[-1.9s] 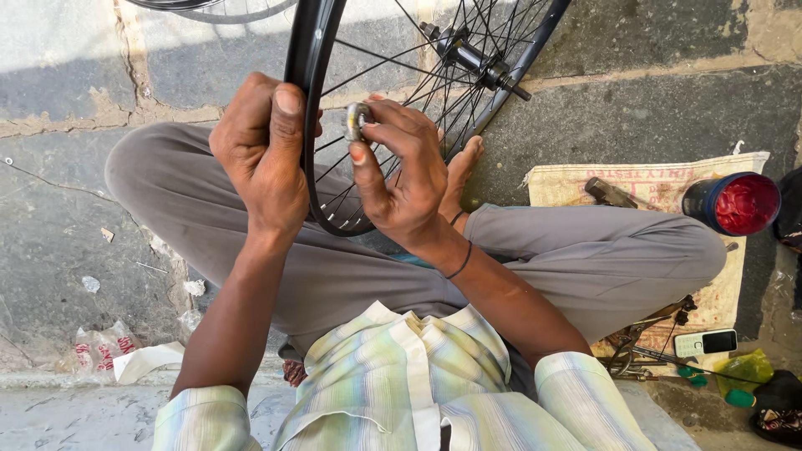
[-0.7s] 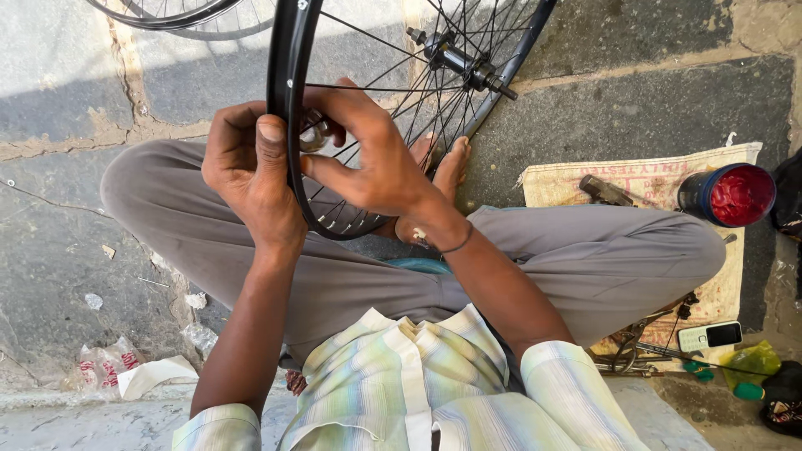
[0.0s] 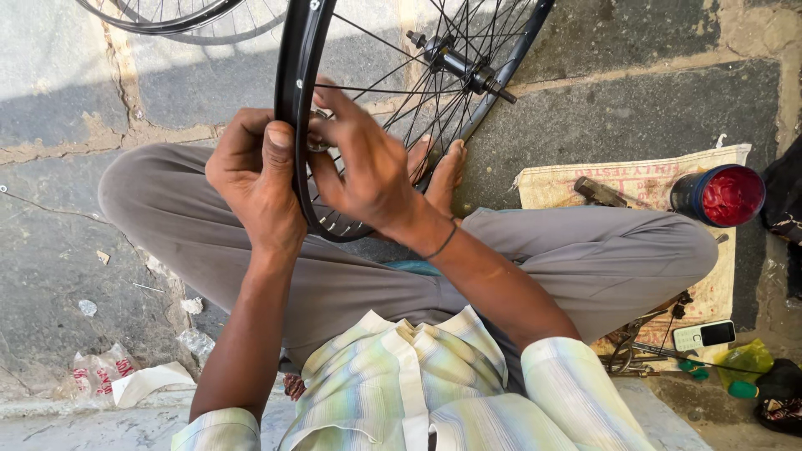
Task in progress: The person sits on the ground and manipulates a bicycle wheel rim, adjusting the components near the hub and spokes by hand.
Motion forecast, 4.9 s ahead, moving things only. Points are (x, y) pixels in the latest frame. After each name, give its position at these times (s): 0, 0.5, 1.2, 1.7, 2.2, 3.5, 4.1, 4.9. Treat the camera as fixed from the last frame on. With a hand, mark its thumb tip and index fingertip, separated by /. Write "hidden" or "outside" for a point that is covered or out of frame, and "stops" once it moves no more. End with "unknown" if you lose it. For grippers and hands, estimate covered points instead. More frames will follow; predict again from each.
black spoked bicycle wheel: (439, 73) (427, 67) (415, 80) (432, 69) (415, 71) (417, 78) (429, 64) (396, 83)
round metal spoke wrench: (317, 130) (310, 119) (371, 117) (330, 136) (327, 137) (322, 123) (321, 132) (355, 104)
left hand: (283, 129)/(292, 117) (277, 120)/(288, 111) (256, 66)/(295, 102) (296, 130)/(305, 141) (293, 129)/(302, 126) (290, 119)/(313, 117) (294, 104)/(309, 114) (268, 85)/(279, 130)
right hand: (315, 138)/(318, 113) (313, 124)/(320, 102) (358, 141)/(379, 113) (343, 163)/(325, 121) (337, 154)/(340, 123) (322, 144)/(329, 125) (324, 140)/(334, 123) (345, 131)/(363, 99)

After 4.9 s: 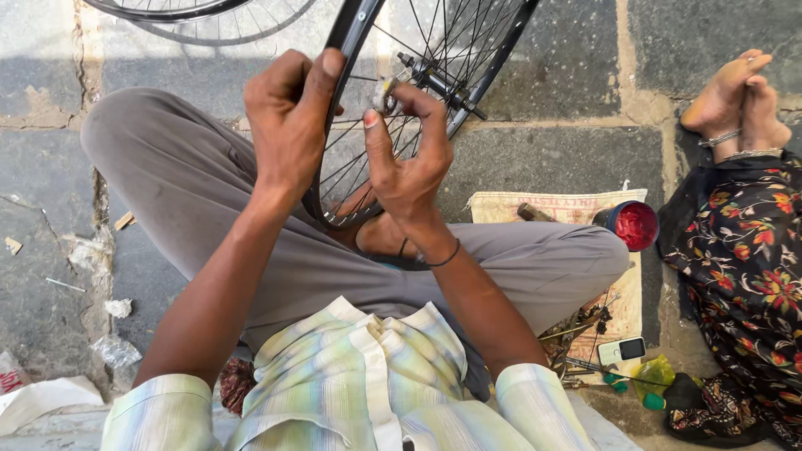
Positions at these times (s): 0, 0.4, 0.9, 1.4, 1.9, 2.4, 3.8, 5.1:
black spoked bicycle wheel: (429, 85) (450, 95) (450, 97) (453, 91) (418, 101) (443, 93) (456, 86) (438, 85)
round metal spoke wrench: (387, 96) (357, 113) (366, 109) (359, 106) (389, 107) (347, 125) (379, 100) (344, 102)
left hand: (323, 59)/(313, 105) (333, 99)/(329, 104) (343, 98)/(348, 96) (336, 91)/(335, 101) (317, 85)/(323, 129) (327, 110)/(331, 120) (345, 92)/(326, 131) (322, 86)/(324, 92)
right hand: (373, 117)/(395, 94) (354, 138)/(343, 83) (357, 126)/(382, 95) (360, 109)/(370, 91) (376, 127)/(397, 100) (353, 145)/(354, 96) (369, 124)/(386, 91) (336, 119)/(354, 104)

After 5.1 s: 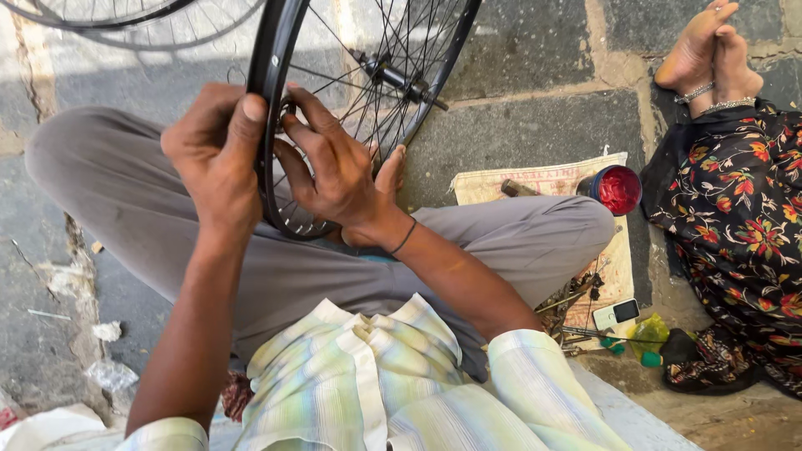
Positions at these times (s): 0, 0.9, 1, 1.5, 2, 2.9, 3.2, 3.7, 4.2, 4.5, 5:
black spoked bicycle wheel: (376, 85) (369, 94) (368, 92) (374, 92) (367, 111) (351, 148) (349, 157) (350, 142) (360, 123) (385, 111) (390, 109)
round metal spoke wrench: (284, 113) (313, 138) (320, 124) (317, 139) (326, 131) hidden hidden hidden (370, 145) (355, 139) (343, 148)
left hand: (256, 99)/(262, 105) (285, 112)/(289, 104) (292, 117)/(293, 107) (289, 113)/(294, 113) (249, 58)/(285, 110) (282, 122)/(295, 122) (302, 132)/(320, 146) (297, 135)/(312, 122) (300, 140)/(314, 120) (295, 140)/(309, 122) (292, 141)/(309, 128)
right hand: (281, 131)/(295, 114) (303, 140)/(315, 130) (302, 116)/(321, 102) (309, 146)/(322, 138) (321, 153)/(337, 136) (403, 129)/(403, 117) (391, 217)/(383, 207) (354, 241)/(361, 232) (360, 167)/(369, 154) (342, 161)/(356, 143) (337, 177)/(347, 156)

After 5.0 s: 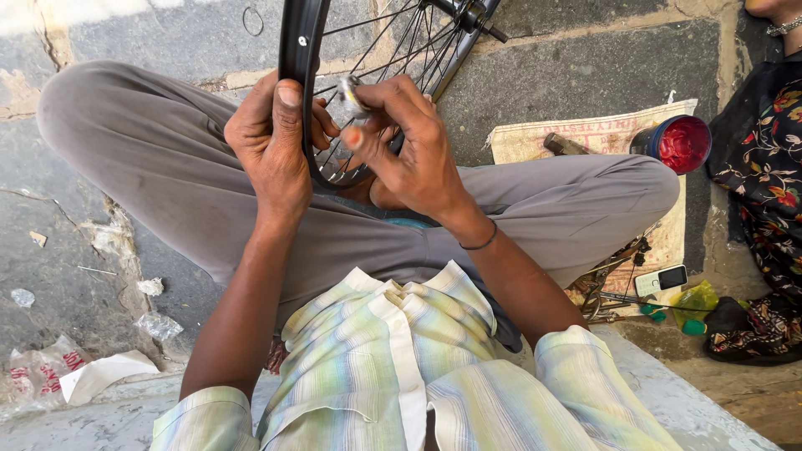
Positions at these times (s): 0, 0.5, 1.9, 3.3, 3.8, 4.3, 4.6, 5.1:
black spoked bicycle wheel: (407, 44) (411, 33) (417, 37) (416, 48) (431, 43) (423, 49) (416, 51) (409, 46)
round metal spoke wrench: (352, 96) (355, 91) (319, 87) (316, 65) (327, 71) (344, 62) (315, 72) (316, 77)
left hand: (289, 93)/(311, 73) (285, 93)/(307, 74) (285, 66)/(306, 62) (271, 66)/(276, 67) (281, 59)/(302, 64) (271, 53)/(285, 82) (270, 63)/(284, 78) (278, 44)/(291, 51)
right hand: (346, 133)/(358, 105) (342, 126)/(360, 92) (318, 106)/(334, 91) (334, 117)/(305, 42) (318, 102)/(333, 70) (350, 89)/(351, 28) (313, 88)/(308, 53) (311, 92)/(330, 87)

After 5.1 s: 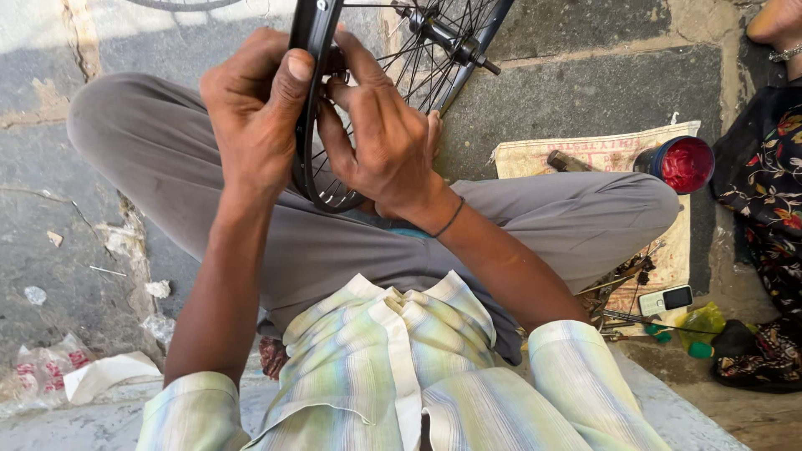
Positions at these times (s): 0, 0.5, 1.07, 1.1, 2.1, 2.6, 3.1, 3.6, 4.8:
black spoked bicycle wheel: (420, 53) (422, 38) (407, 41) (403, 46) (427, 26) (428, 39) (430, 17) (397, 36) (419, 36)
round metal spoke wrench: (335, 78) (343, 62) (314, 74) (307, 77) (336, 88) (347, 85) (337, 80) (361, 63) (342, 96)
left hand: (303, 46)/(313, 56) (291, 26)/(303, 60) (274, 74)/(278, 93) (273, 75)/(277, 92) (304, 80)/(304, 71) (317, 85)/(321, 75) (308, 66)/(310, 61) (285, 51)/(288, 92) (310, 74)/(322, 76)
right hand: (329, 93)/(347, 86) (330, 87)/(349, 62) (325, 122)/(318, 60) (320, 123)/(310, 55) (323, 94)/(334, 68) (333, 101)/(349, 85) (331, 86)/(340, 55) (345, 91)/(363, 53) (333, 98)/(352, 78)

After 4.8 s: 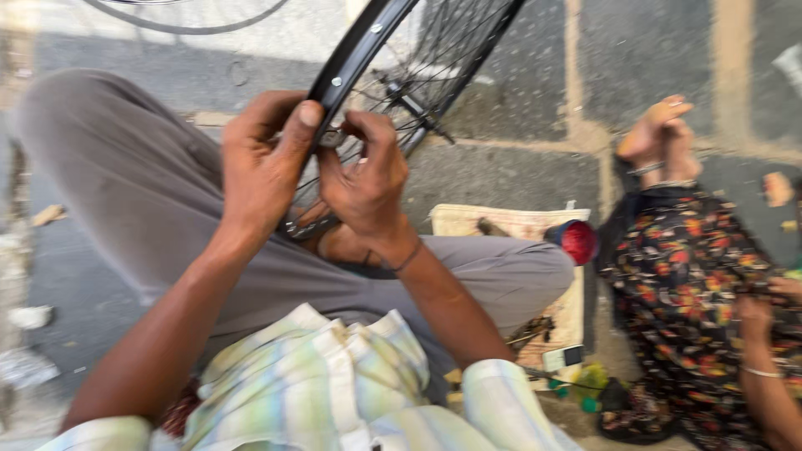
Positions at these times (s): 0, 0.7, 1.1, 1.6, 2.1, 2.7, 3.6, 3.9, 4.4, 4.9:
black spoked bicycle wheel: (407, 100) (405, 98) (410, 94) (415, 108) (413, 92) (410, 111) (422, 103) (417, 94) (428, 81) (433, 48)
round metal spoke wrench: (333, 134) (335, 128) (340, 127) (327, 146) (321, 126) (339, 140) (360, 109) (365, 115) (350, 89) hidden
left hand: (315, 111)/(318, 115) (303, 74)/(306, 100) (314, 112)/(303, 129) (306, 129)/(307, 129) (307, 116)/(305, 108) (321, 134)/(325, 126) (347, 83)/(336, 95) (347, 85)/(335, 102) (345, 56)/(338, 63) outside
right hand: (323, 135)/(347, 121) (326, 135)/(341, 120) (339, 137)/(343, 105) (319, 156)/(335, 141) (318, 132)/(338, 113) (328, 143)/(343, 135) (361, 130)/(352, 79) (343, 134)/(352, 88) (337, 126)/(361, 98) (385, 106)/(394, 96)

